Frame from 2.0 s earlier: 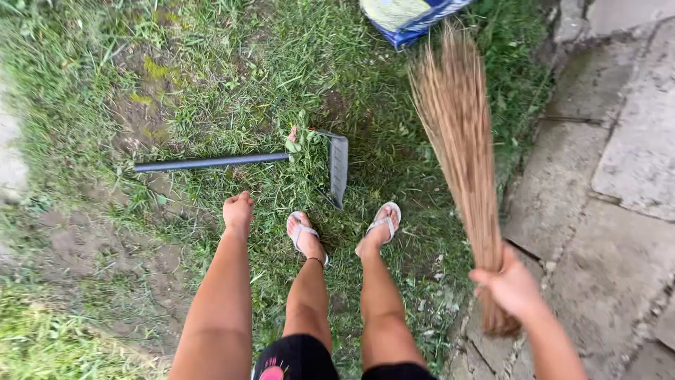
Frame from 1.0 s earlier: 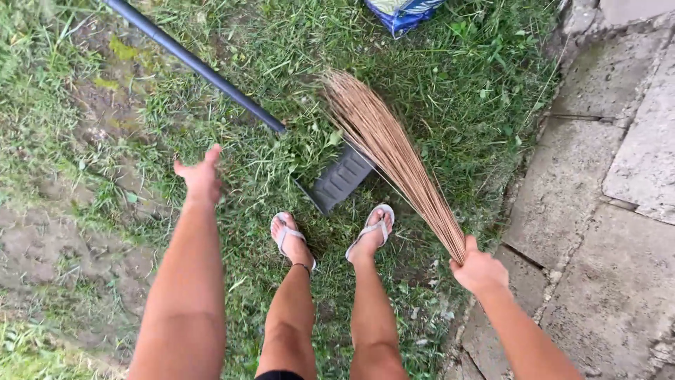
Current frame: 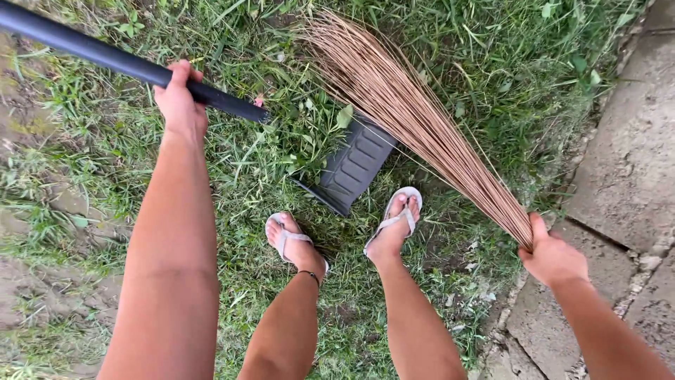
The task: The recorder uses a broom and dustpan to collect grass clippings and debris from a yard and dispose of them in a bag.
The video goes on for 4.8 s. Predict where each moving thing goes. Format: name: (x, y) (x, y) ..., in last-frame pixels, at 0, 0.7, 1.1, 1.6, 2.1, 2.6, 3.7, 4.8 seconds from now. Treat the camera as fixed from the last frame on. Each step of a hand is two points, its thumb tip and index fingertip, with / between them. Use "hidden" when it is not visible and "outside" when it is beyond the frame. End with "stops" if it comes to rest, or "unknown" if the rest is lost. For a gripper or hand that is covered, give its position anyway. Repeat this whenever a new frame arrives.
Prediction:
brown stick broom: (417, 125) (474, 128) outside outside outside outside outside outside
black long-handled dustpan: (255, 113) (282, 158) (406, 71) (477, 59) (444, 71) (398, 73) (341, 82) (262, 106)
left hand: (184, 64)/(176, 65) (191, 141)/(162, 143) (320, 78)/(276, 81) (630, 137)/(674, 115) (625, 153)/(660, 137) (603, 154)/(647, 133) (542, 79)/(465, 72) outside
right hand: (522, 251)/(535, 214) (608, 290)/(628, 230) outside outside/(669, 349) outside outside outside outside

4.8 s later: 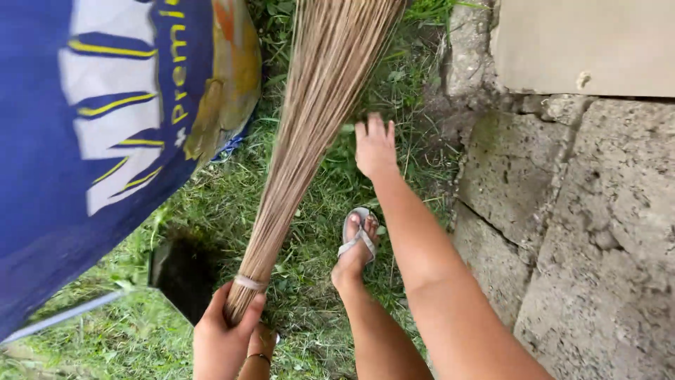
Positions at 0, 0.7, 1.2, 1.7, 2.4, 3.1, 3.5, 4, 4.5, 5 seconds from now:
brown stick broom: (306, 132) (303, 152) (380, 230) outside outside outside outside outside outside outside
black long-handled dustpan: (158, 277) (158, 277) (158, 277) (158, 277) (158, 277) (158, 277) (159, 267) outside outside outside
handful of green weeds: (364, 142) (340, 222) hidden hidden hidden hidden hidden hidden hidden hidden
left hand: (259, 297)/(235, 282) (266, 304)/(242, 291) outside outside outside (98, 290)/(108, 288) (88, 284)/(93, 283) outside outside outside
right hand: (362, 152)/(361, 114) (349, 263)/(362, 250) (359, 346)/(383, 291) outside outside outside outside/(37, 366) outside outside outside

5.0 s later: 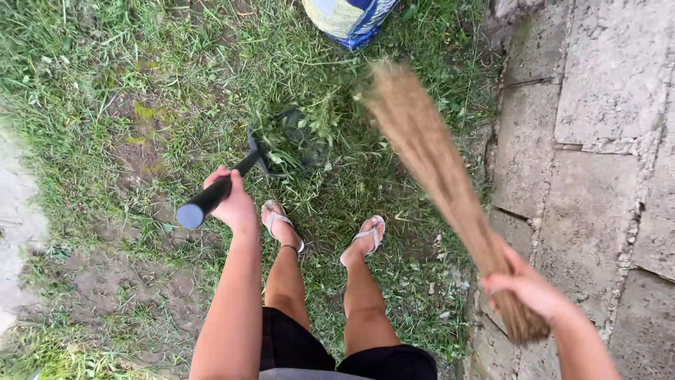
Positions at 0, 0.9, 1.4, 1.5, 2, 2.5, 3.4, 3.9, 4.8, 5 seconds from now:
brown stick broom: (445, 185) (357, 214) (394, 162) (357, 146) (394, 222) (318, 275) (268, 240) (177, 293) hidden outside
black long-handled dustpan: (255, 156) (229, 141) (217, 133) (219, 132) (199, 163) (188, 193) (130, 184) (94, 203) hidden hidden
left hand: (238, 168)/(230, 169) (236, 162)/(229, 156) (230, 152)/(224, 145) (232, 151)/(226, 144) (166, 188)/(155, 181) (170, 202)/(162, 194) (150, 200)/(145, 191) (99, 204)/(85, 198) unknown
right hand: (473, 274)/(480, 228) (348, 267)/(347, 271) (381, 221)/(386, 214) (346, 206)/(356, 193) (400, 305)/(413, 270) (332, 363)/(343, 320) (257, 286)/(253, 304) (180, 363)/(198, 327) outside outside

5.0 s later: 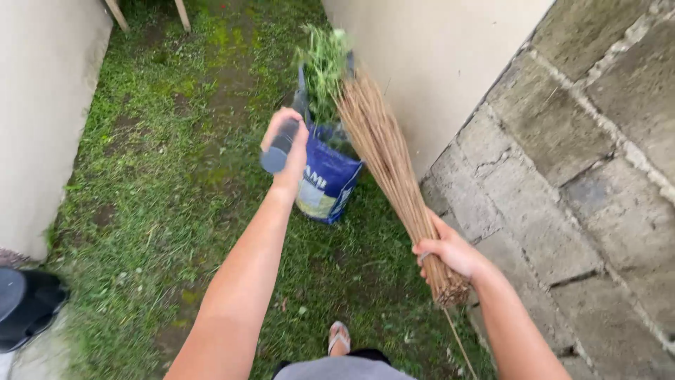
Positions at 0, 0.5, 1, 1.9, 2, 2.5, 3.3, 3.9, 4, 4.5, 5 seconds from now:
brown stick broom: (395, 179) (448, 174) (454, 173) (378, 151) (334, 187) outside outside outside outside outside outside
black long-handled dustpan: (302, 108) (348, 122) (356, 131) (226, 187) (197, 236) outside outside hidden hidden hidden hidden
left hand: (304, 126)/(300, 123) (360, 166)/(367, 154) (357, 180)/(368, 171) (223, 208)/(213, 208) (189, 253)/(177, 255) outside outside unknown
right hand: (415, 248)/(417, 206) (480, 224)/(475, 192) (482, 222)/(475, 193) (442, 212)/(423, 204) (399, 222)/(384, 215) outside outside outside outside outside outside

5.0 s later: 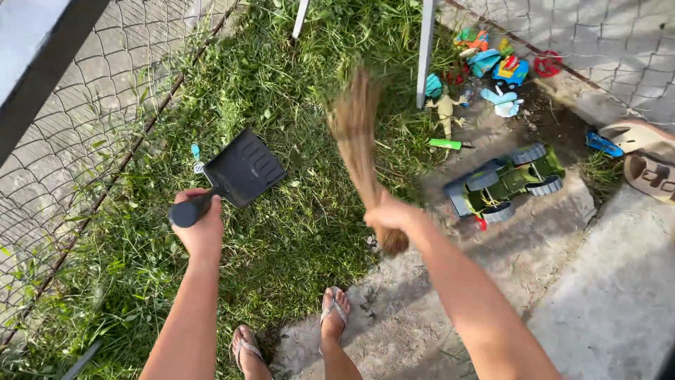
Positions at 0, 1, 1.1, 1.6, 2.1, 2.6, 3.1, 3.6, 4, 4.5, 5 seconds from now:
brown stick broom: (363, 164) (322, 131) (308, 94) (341, 167) (269, 205) (319, 166) (424, 243) (375, 359) outside (292, 337) (315, 296)
black long-handled dustpan: (227, 184) (209, 216) (206, 231) (204, 244) (202, 241) (198, 264) (206, 289) (192, 299) (197, 296) (194, 290) (193, 287)
left hand: (215, 197)/(202, 194) (160, 246)/(148, 245) (159, 261)/(149, 260) (172, 252)/(163, 252) (176, 246)/(166, 244) (155, 294)/(139, 292) (163, 326)/(155, 320) (169, 326)/(163, 320) (196, 314)/(194, 307) (185, 302)/(177, 297) (175, 299)/(165, 296)
right hand: (378, 225)/(383, 199) (389, 186)/(370, 144) (342, 146)/(339, 117) (411, 204)/(380, 161) (334, 243)/(309, 205) (359, 233)/(357, 198) (428, 324)/(431, 298) outside outside outside/(306, 369) (332, 367)/(331, 358)

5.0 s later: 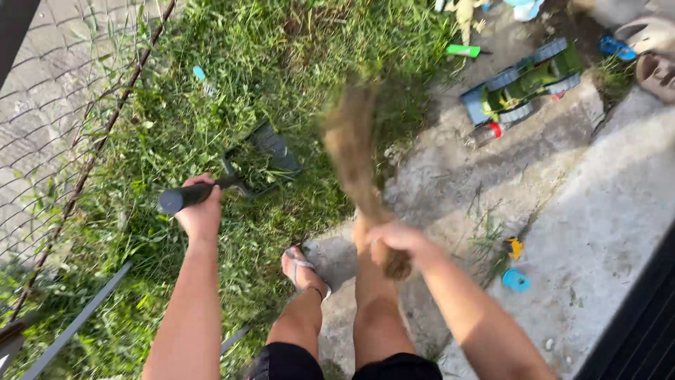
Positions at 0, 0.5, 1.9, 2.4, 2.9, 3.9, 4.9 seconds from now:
brown stick broom: (359, 174) (460, 50) (345, 42) (304, 156) (281, 168) (254, 176) (219, 265)
black long-handled dustpan: (236, 175) (267, 136) (259, 122) (241, 230) (244, 323) (217, 338) (202, 358)
left hand: (221, 187)/(212, 182) (215, 164)/(205, 160) (229, 170)/(215, 169) (229, 288)/(215, 295) (236, 363)/(226, 374) (217, 340)/(209, 345) (210, 357)/(207, 363)
right hand: (380, 233)/(376, 230) (450, 111)/(451, 95) (417, 71)/(390, 47) (359, 174)/(340, 147) (329, 190)/(317, 176) (330, 172)/(302, 153) (253, 239)/(225, 241)

